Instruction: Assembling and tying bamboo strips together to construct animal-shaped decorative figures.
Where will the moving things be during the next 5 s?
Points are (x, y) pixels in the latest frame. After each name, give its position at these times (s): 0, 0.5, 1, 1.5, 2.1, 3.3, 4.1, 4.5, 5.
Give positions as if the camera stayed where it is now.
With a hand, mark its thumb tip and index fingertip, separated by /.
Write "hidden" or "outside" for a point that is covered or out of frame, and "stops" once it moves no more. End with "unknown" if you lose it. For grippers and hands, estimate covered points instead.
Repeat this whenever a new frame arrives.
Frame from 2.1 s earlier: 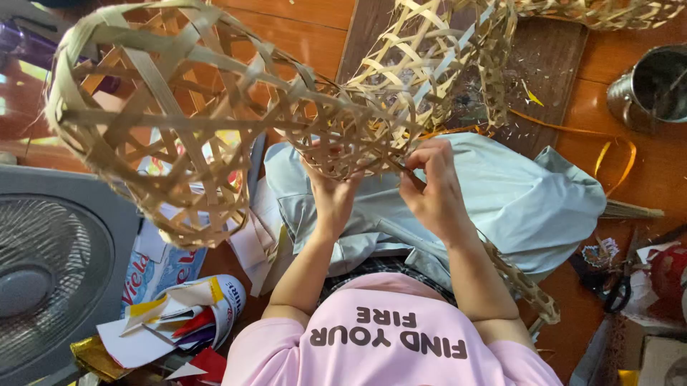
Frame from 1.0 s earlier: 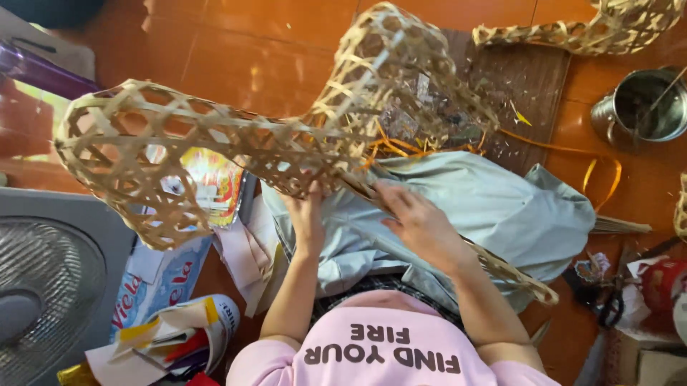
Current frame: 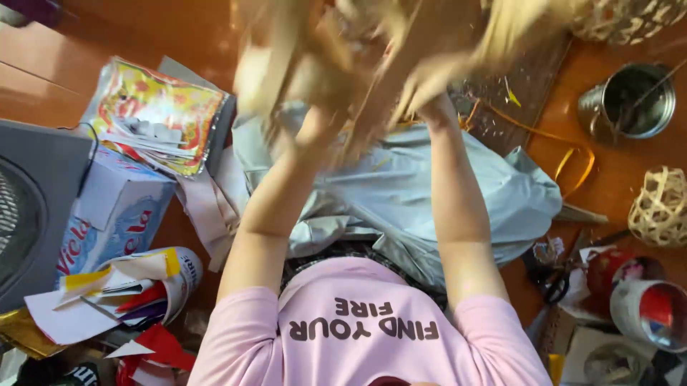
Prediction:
woven bamboo horse frame: (360, 48) outside outside outside outside (393, 36) (409, 74) stops
left hand: (363, 48)/(337, 27) outside outside outside outside unknown
right hand: (389, 56)/(394, 38) (412, 33)/(420, 20) (409, 27)/(410, 25) (402, 37)/(406, 38) (403, 35)/(404, 27) (404, 75)/(425, 55) (386, 145)/(387, 142) (386, 144)/(386, 143) (384, 146)/(392, 143)

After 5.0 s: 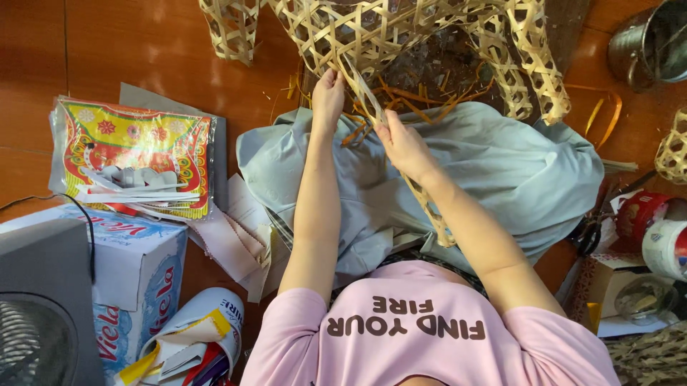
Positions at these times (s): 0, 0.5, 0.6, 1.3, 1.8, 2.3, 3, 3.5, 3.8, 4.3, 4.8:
yellow tying ribbon: hidden hidden hidden hidden hidden (420, 101) (446, 86) (457, 106) (421, 103) (388, 107) (370, 86)
long orange ribbon: (574, 88) (574, 88) (574, 88) (512, 103) (510, 75) (450, 37) stops
left hand: (342, 69)/(349, 70) (357, 69)/(353, 74) (356, 70)/(350, 77) (336, 64)/(334, 68) (332, 63)/(335, 63) (328, 64)/(333, 64) (326, 59)/(332, 58) (425, 126)/(428, 108) (388, 95)/(387, 114) (400, 126)/(398, 140) (344, 92)/(344, 95)
right hand: (377, 126)/(383, 115) (393, 120)/(392, 107) (416, 118)/(419, 104) (514, 106)/(511, 105) (532, 108)/(561, 92) (417, 111)/(417, 99) (469, 91)/(460, 87) (479, 106)/(473, 100) (448, 110)/(443, 106) (397, 123)/(387, 95) (384, 93)/(385, 91)

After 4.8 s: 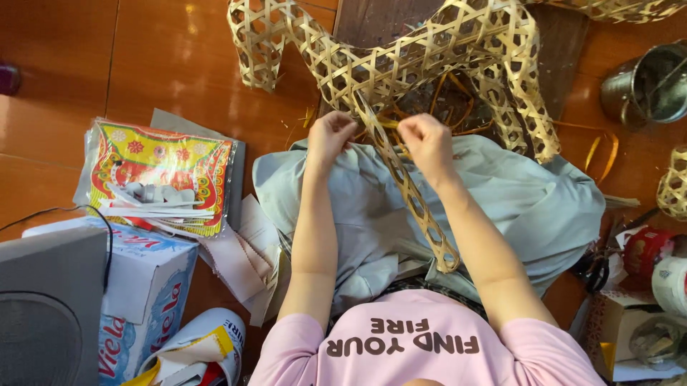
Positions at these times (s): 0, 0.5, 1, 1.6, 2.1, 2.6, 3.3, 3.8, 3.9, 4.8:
yellow tying ribbon: (384, 123) (366, 116) (368, 115) (370, 113) (377, 123) (371, 123) (371, 126) (365, 122) (364, 120) (369, 117)
left hand: (360, 127)/(359, 130) (355, 134)/(356, 113) (364, 125)/(364, 109) (361, 111)/(354, 116) (382, 119)/(381, 101) (376, 108)/(371, 100) (363, 108)/(363, 98) (361, 106)/(361, 110) (363, 101)/(370, 109) (372, 109)/(366, 114)
right hand: (398, 130)/(398, 128) (377, 108)/(376, 105) (375, 111)/(369, 107) (378, 114)/(376, 110) (380, 115)/(378, 109) (379, 105)/(372, 94) (375, 106)/(368, 95) (381, 105)/(388, 107) (381, 105)/(387, 107) (380, 115)/(382, 115)

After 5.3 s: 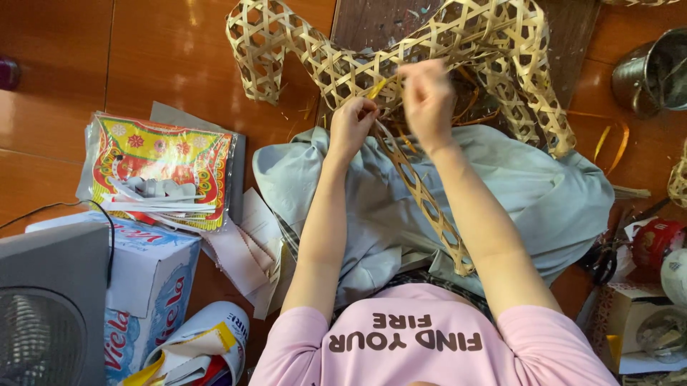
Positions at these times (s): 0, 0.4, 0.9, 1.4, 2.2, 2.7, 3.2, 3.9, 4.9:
woven bamboo horse frame: (403, 64) (412, 60) (418, 64) (416, 64) (412, 72) (423, 67) (438, 77) (407, 66) (396, 58)
red-handled scissors: hidden hidden (547, 312) (547, 312) (547, 312) (547, 312) (547, 312) (541, 313) (545, 285)
yellow tying ribbon: (379, 88) (376, 90) hidden hidden hidden (390, 111) (383, 106) (365, 86) (366, 82)
left hand: (377, 112)/(372, 108) (371, 110)/(372, 103) (365, 113)/(360, 90) (363, 114)/(362, 109) (368, 115)/(366, 112) (362, 107)/(363, 111) (372, 118)/(370, 117) (366, 106)/(363, 94) (369, 97)/(366, 90)
right hand: (411, 78)/(401, 76) (383, 99)/(374, 92) (377, 116)/(376, 115) (366, 108)/(362, 109) (374, 110)/(378, 107) (554, 180)/(556, 169) (506, 300)/(506, 301) (523, 311)/(532, 314) (541, 285)/(546, 278)

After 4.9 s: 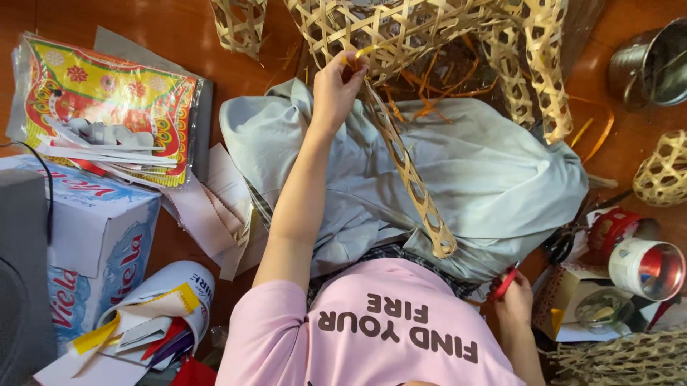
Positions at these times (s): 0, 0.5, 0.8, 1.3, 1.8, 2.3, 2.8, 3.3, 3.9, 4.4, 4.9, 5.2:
woven bamboo horse frame: (403, 30) (408, 30) (416, 21) (415, 23) (423, 23) stops
red-handled scissors: (509, 279) (513, 219) (428, 118) (396, 107) (456, 124) (445, 125) (437, 133) stops
yellow tying ribbon: (363, 53) (370, 51) (379, 60) (389, 77) (367, 46) (389, 56) (407, 83) (430, 119) (483, 114) (420, 129) (423, 121) (426, 111)
left hand: (364, 71)/(362, 62) (366, 67)/(362, 62) (369, 69)/(365, 59) (377, 81)/(379, 70) (372, 67)/(368, 60) (386, 84)/(388, 73) (404, 108)/(409, 98) (417, 138)/(426, 131) (423, 137)/(437, 117) (425, 120)/(428, 119) (413, 109)/(416, 108) (401, 91)/(404, 91)
right hand: (503, 274)/(508, 268) (496, 212)/(518, 193) (419, 148)/(435, 118) (378, 122)/(393, 98) (444, 136)/(457, 122) (431, 139)/(439, 128) (419, 128)/(416, 109) (442, 123)/(426, 112) (468, 127)/(451, 137) (415, 137)/(405, 141) (436, 130)/(431, 129) (448, 130)/(442, 132)

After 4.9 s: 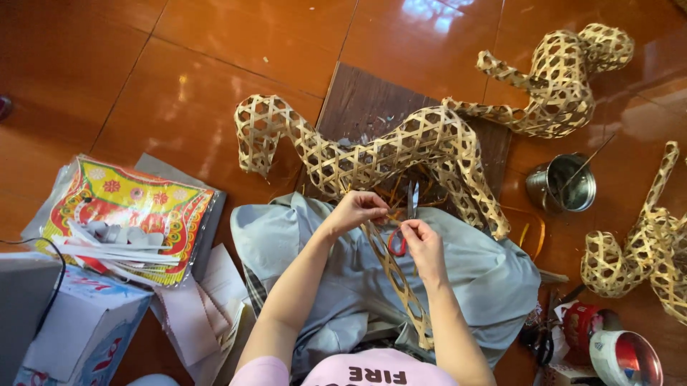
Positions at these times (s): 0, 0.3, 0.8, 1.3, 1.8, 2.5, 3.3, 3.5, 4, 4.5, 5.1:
woven bamboo horse frame: (384, 153) (384, 153) (384, 153) (382, 156) (375, 153) (414, 129) (488, 147) (491, 164) hidden hidden (457, 141)
yellow tying ribbon: (393, 220) (394, 212) (380, 220) (380, 223) (383, 219) (436, 266) (386, 174) (381, 185) (370, 184) (439, 171) (468, 153)
left hand: (384, 210)/(386, 210) (374, 198)/(376, 199) (320, 170)/(309, 162) (324, 171)/(310, 163) (322, 165)/(314, 164) (346, 128)/(331, 128) (408, 155)/(414, 130) (430, 136)/(425, 110) unknown
right hand: (404, 226)/(400, 226) (413, 225)/(409, 228) (402, 230)/(398, 234) (399, 230)/(396, 234) (402, 229)/(399, 232) (440, 263)/(440, 261) (394, 185)/(396, 181) (392, 192)/(394, 189) (389, 189)/(393, 186) (455, 180)/(461, 188) (482, 183)/(490, 193)

